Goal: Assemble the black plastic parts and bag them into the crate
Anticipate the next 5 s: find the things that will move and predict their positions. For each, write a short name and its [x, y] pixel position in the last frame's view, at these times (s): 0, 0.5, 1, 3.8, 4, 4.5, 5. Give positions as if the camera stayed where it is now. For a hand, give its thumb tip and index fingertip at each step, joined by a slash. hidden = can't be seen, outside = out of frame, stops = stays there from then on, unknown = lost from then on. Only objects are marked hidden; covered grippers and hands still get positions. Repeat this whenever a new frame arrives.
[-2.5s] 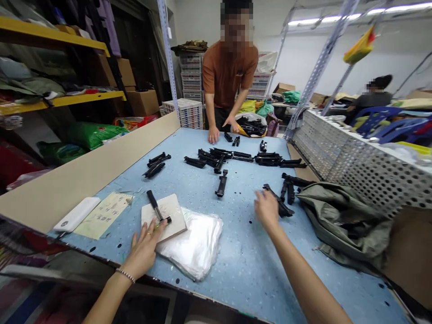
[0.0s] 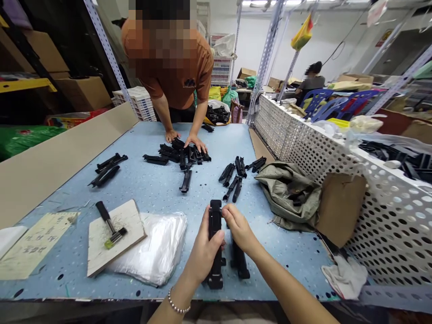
black plastic bracket parts: [215, 243] [189, 235] [221, 243] [214, 214] [217, 217] [236, 190] hidden
long black plastic bracket: hidden hidden hidden hidden hidden [202, 260] [212, 248]
left hand: [221, 229]/[210, 208] [191, 223]/[193, 217] [220, 233]/[218, 216] [222, 215]/[224, 206] [217, 224]/[218, 203] [198, 249]/[192, 232] [216, 233]/[217, 220]
right hand: [223, 208]/[223, 217] [213, 242]/[214, 243] [236, 222]/[231, 210] [216, 246]/[220, 256] [211, 250]/[213, 261] [237, 194]/[234, 197] [221, 222]/[220, 221]

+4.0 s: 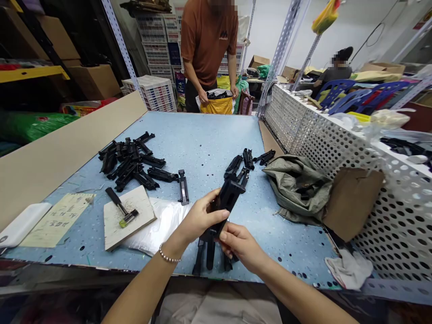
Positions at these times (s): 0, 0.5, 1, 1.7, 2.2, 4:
black plastic bracket parts: [225, 205] [243, 182] hidden hidden hidden hidden
long black plastic bracket: hidden [209, 244] [219, 234] [193, 242] [202, 243] [202, 243]
pair of black plastic strips: [233, 166] [233, 166] [233, 166] [233, 166] [221, 190] [251, 205]
left hand: [226, 210]/[227, 192] [205, 234]/[199, 219] [224, 219]/[224, 208] [189, 228]/[186, 216] [201, 208]/[206, 198] [192, 222]/[185, 206]
right hand: [219, 234]/[219, 245] [245, 185]/[240, 189] [228, 210]/[227, 209] [223, 183]/[221, 179] [237, 198]/[234, 195] [256, 225]/[253, 220]

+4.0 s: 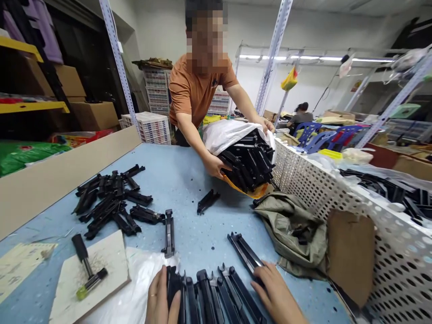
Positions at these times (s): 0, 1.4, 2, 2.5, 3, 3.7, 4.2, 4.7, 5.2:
long black plastic bracket: [174, 295] [220, 275] [208, 257] [202, 258] [194, 273] [208, 242] [197, 212] [188, 222] hidden
black plastic bracket set: hidden hidden [191, 321] [191, 321] [191, 321] [191, 321] [191, 321] [191, 321] [182, 308]
left hand: [175, 286]/[169, 261] [224, 267]/[222, 248] [213, 267]/[205, 238] [208, 260]/[205, 240] [198, 253]/[201, 245] [214, 230]/[214, 230] [201, 211]/[199, 207] [189, 238]/[180, 220] [188, 316]/[181, 279]
right hand: [253, 282]/[250, 275] [242, 281]/[237, 272] [219, 247]/[215, 256] [214, 235]/[209, 251] [206, 246]/[204, 262] [229, 244]/[225, 226] [215, 221]/[212, 208] [229, 272]/[222, 253] outside/[231, 298]

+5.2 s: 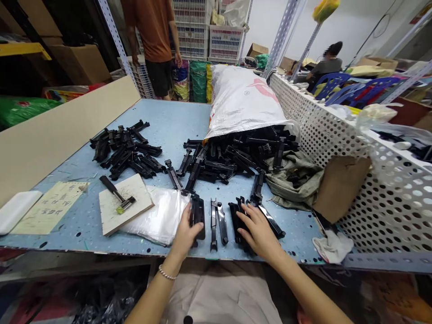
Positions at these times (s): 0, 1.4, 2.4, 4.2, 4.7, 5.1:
black plastic bracket set: [197, 219] [179, 215] [172, 198] hidden hidden hidden
black plastic bracket set: [219, 223] [219, 223] [219, 223] [214, 223] [205, 209] [178, 200]
left hand: [202, 224]/[194, 204] [150, 216]/[149, 219] [142, 221]/[152, 211] outside [174, 212]/[172, 216] [164, 211]/[163, 214]
right hand: [239, 231]/[234, 215] [182, 231]/[180, 227] [177, 208]/[176, 209] [224, 235]/[224, 220] [209, 221]/[205, 217] [180, 213]/[179, 213]

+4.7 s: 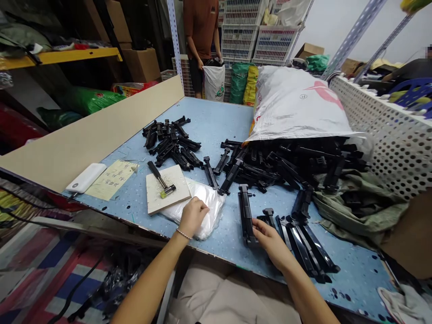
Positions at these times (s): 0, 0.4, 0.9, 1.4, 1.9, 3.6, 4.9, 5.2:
black plastic bracket set: [246, 214] [222, 198] [219, 193] [215, 193] [212, 191] hidden hidden hidden
black plastic bracket set: [271, 223] [271, 223] [271, 223] [271, 223] [271, 223] [261, 238] [241, 232] [232, 232]
left hand: [210, 208]/[208, 212] [202, 205]/[200, 208] [199, 206]/[198, 211] [195, 203]/[189, 207] [189, 204]/[192, 206] unknown
right hand: [248, 227]/[241, 222] [221, 212]/[217, 211] [219, 206]/[216, 205] [213, 206]/[212, 205] [209, 202]/[208, 201] [275, 227]/[266, 226] [243, 235]/[234, 240] [230, 240]/[227, 245]

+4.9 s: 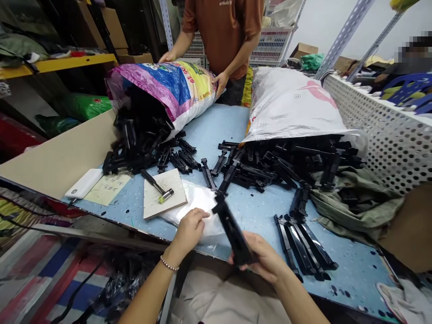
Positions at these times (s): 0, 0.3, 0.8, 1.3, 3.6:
black plastic bracket set: [234, 232] [224, 232] [216, 232] [220, 222] hidden
clear plastic bag: [211, 221] [217, 221] [216, 217] [209, 211] hidden
left hand: [200, 221]/[209, 218] [201, 223]/[211, 207] [198, 225]/[208, 207] [197, 233]/[199, 215] outside
right hand: [240, 235]/[232, 241] [228, 241]/[225, 246] [221, 231]/[219, 240] [220, 237]/[215, 238] [162, 298]/[168, 301]

